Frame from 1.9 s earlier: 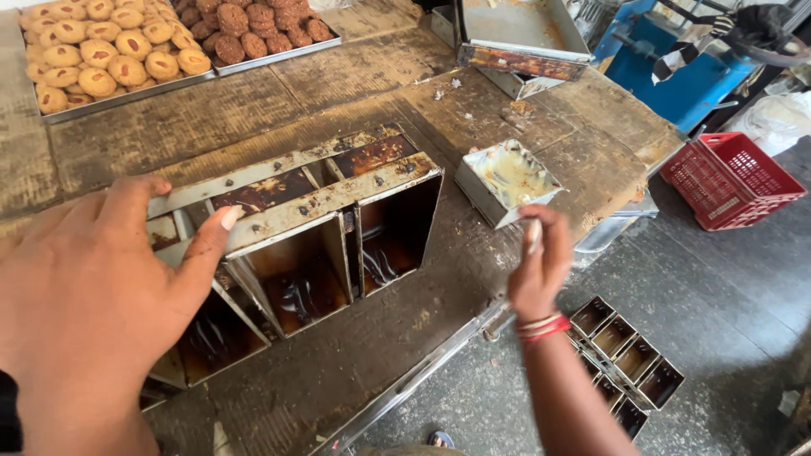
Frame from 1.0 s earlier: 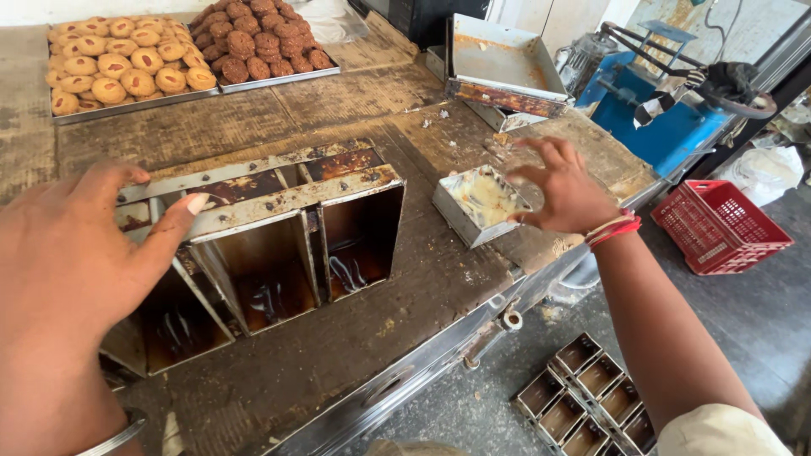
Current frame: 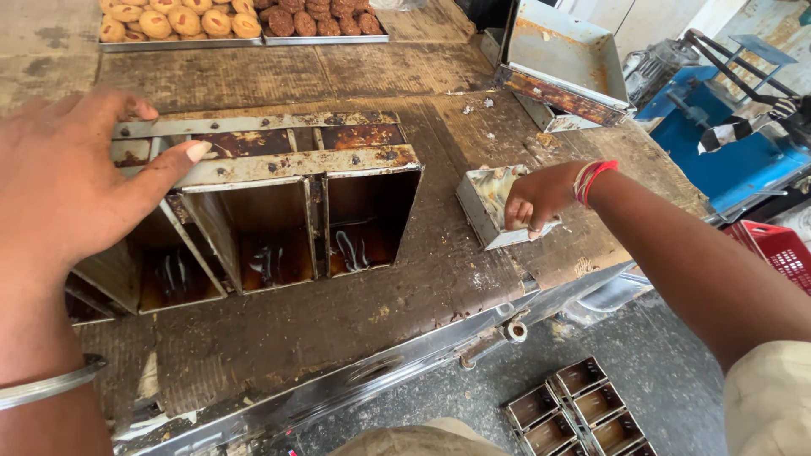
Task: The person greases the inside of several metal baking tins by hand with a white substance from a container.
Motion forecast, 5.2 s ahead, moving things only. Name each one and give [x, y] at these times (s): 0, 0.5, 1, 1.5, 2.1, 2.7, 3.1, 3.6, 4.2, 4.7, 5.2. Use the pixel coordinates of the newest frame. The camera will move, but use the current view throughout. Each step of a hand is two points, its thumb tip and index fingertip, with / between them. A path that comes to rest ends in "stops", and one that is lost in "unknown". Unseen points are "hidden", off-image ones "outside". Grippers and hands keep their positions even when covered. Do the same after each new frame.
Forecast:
four-compartment metal loaf tin: [222, 209] [194, 217] [224, 226] [204, 227] [212, 234] [199, 230] [176, 214] [172, 221] [175, 211] [167, 222] [165, 226]
left hand: [188, 157]/[132, 118] [226, 155]/[190, 108] [138, 230]/[147, 114] [114, 213]/[140, 113] [102, 220]/[133, 123] [98, 241]/[117, 124] [44, 234]/[104, 107] [31, 244]/[97, 121] [51, 241]/[88, 107] [53, 250]/[85, 121] [59, 242]/[93, 124]
right hand: [533, 238]/[507, 230] [484, 292]/[473, 294] [391, 311]/[374, 291] [381, 254]/[374, 205] [376, 203]/[373, 157] [370, 232]/[369, 215] [358, 264]/[346, 213] [289, 254]/[279, 209] [245, 271]/[234, 234] [212, 292]/[206, 236] [194, 272]/[220, 237]

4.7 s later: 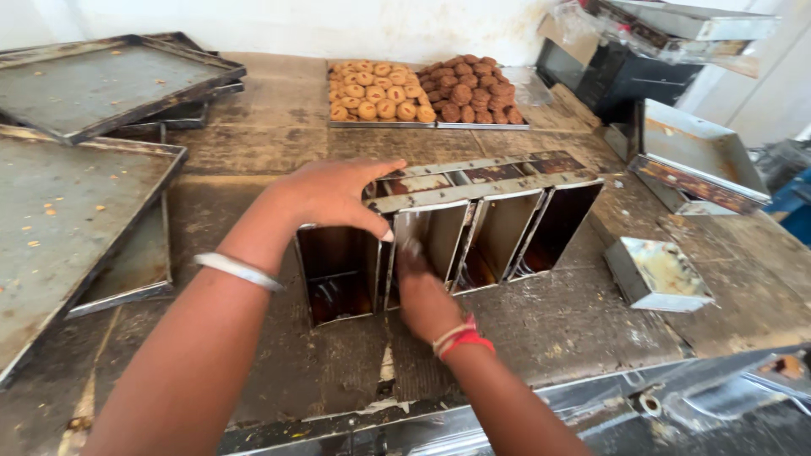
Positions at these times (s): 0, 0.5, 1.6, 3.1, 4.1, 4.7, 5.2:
four-compartment metal loaf tin: [454, 231] [447, 234] [433, 220] [449, 218] [452, 225] [442, 225] [446, 231]
left hand: [385, 243]/[405, 160] [393, 238]/[402, 162] [391, 224]/[394, 152] [391, 226]/[412, 162] [387, 218]/[408, 163] [378, 208]/[392, 165] [377, 226]/[395, 165]
right hand: [415, 298]/[409, 253] [421, 277]/[428, 253] [434, 274]/[426, 258] [430, 233]/[417, 228] [414, 304]/[418, 263] [326, 307]/[323, 260] [335, 284]/[333, 247]

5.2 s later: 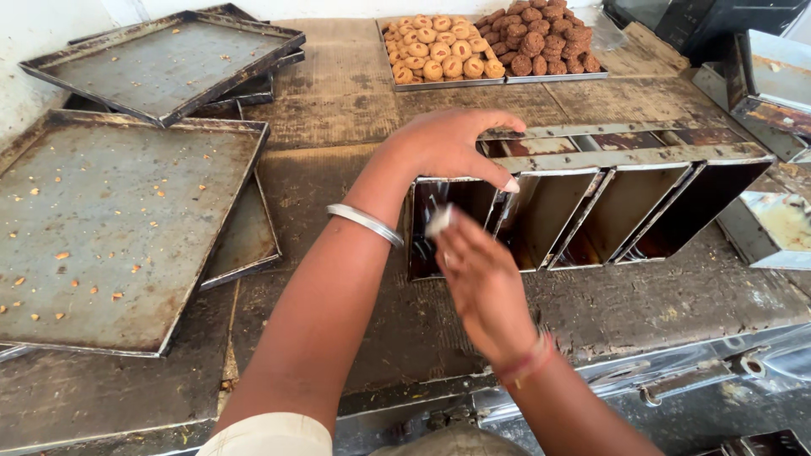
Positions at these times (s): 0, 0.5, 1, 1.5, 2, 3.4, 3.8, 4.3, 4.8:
four-compartment metal loaf tin: [583, 196] [573, 200] [579, 197] [566, 178] [565, 180] [570, 176] [569, 216] [573, 205] [543, 179]
left hand: [509, 194]/[519, 129] [501, 177]/[515, 118] [514, 178]/[522, 71] [507, 163]/[499, 77] [505, 172]/[508, 79] [502, 189]/[511, 125] [496, 222]/[524, 147] [471, 218]/[486, 119] [397, 143]/[388, 116]
right hand: [462, 253]/[453, 216] [519, 294]/[529, 290] [487, 303]/[487, 300] [510, 313]/[504, 302] [495, 319]/[501, 310] [435, 215]/[444, 212] [673, 329]/[655, 298] [720, 313]/[697, 296] [675, 282]/[683, 281]

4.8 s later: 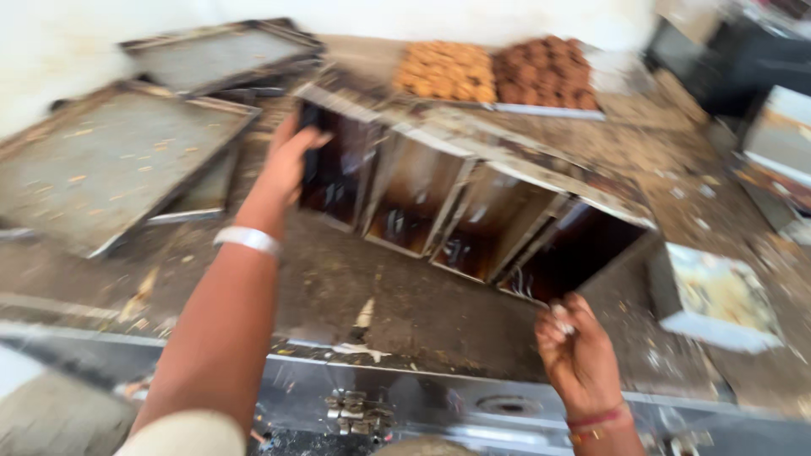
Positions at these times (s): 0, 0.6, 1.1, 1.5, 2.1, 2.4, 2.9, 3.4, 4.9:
four-compartment metal loaf tin: [463, 190] [427, 122] [486, 208] [487, 223] [474, 227] [477, 226] [474, 215] [470, 223] [467, 225]
left hand: [312, 133]/[317, 111] [594, 131]/[591, 102] [713, 285]/[719, 259] [520, 161]/[479, 120] [412, 147]/[390, 161] [416, 160]/[394, 156] [415, 159]/[399, 138] [404, 178]/[396, 155] [407, 173]/[398, 161]
right hand: [565, 311]/[574, 311] [582, 390]/[572, 387] [670, 386]/[658, 411] [556, 359]/[502, 353] [271, 260]/[300, 217] [276, 236]/[303, 200] [302, 293]/[339, 301] [363, 287]/[386, 233] [345, 300]/[399, 294]

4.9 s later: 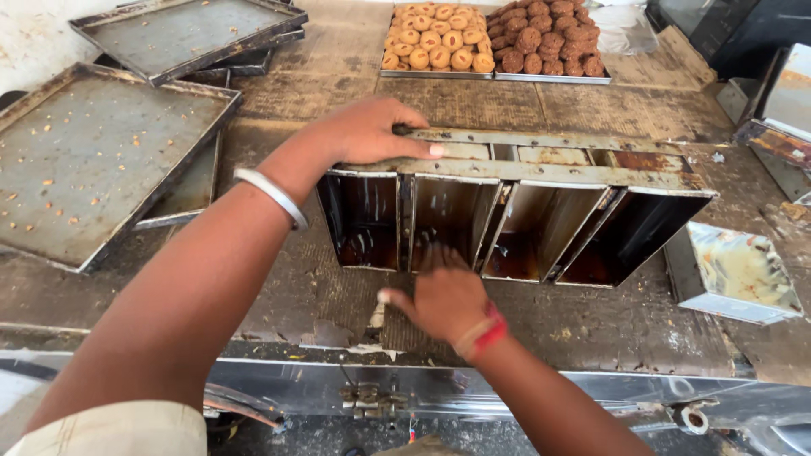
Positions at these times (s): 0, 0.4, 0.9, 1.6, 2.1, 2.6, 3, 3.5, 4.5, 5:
four-compartment metal loaf tin: [504, 209] [512, 207] [496, 207] [486, 215] [478, 211] [474, 208] [494, 206] [478, 209] [469, 203] [444, 211]
left hand: [441, 158]/[425, 143] [443, 164]/[429, 137] [442, 157]/[426, 131] [448, 154]/[413, 123] [427, 152]/[400, 116] [425, 151]/[393, 123] [447, 151]/[420, 127] [441, 148]/[409, 134] [425, 147]/[400, 133] [403, 149]/[380, 135]
right hand: [380, 292]/[431, 281] [479, 239]/[490, 215] [472, 256]/[490, 206] [573, 247]/[575, 241] [597, 301]/[623, 315] [751, 235]/[730, 266] [766, 260]/[649, 226] [648, 259]/[606, 223] [587, 306]/[601, 296] [693, 330]/[729, 300]

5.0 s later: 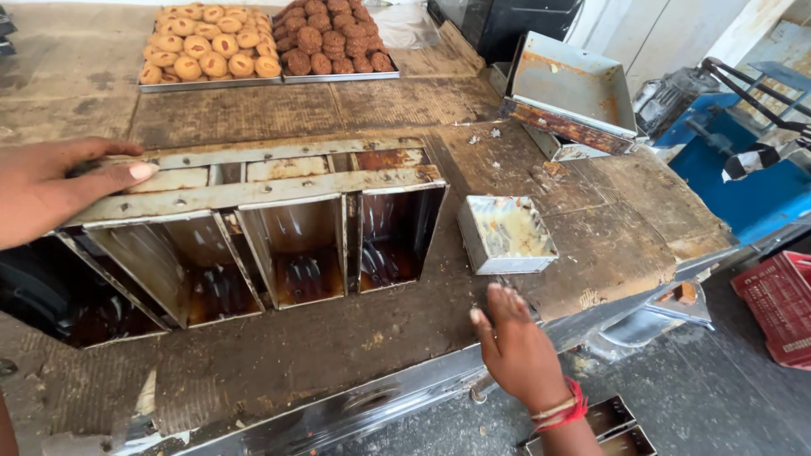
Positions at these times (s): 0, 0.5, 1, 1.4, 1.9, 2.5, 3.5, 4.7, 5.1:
four-compartment metal loaf tin: [234, 238] [233, 231] [232, 238] [239, 241] [250, 225] [304, 230] [269, 246] outside outside
left hand: [149, 174]/[125, 158] [137, 170]/[124, 148] [141, 168]/[126, 144] [143, 175]/[130, 151] [159, 169]/[136, 141] [221, 153]/[203, 140] [306, 243]/[263, 145] outside outside
right hand: [478, 311]/[500, 276] [514, 278]/[530, 281] [497, 240]/[524, 204] [527, 287]/[521, 265] [597, 251]/[575, 237] [524, 299]/[499, 256] [407, 445]/[453, 403] outside outside

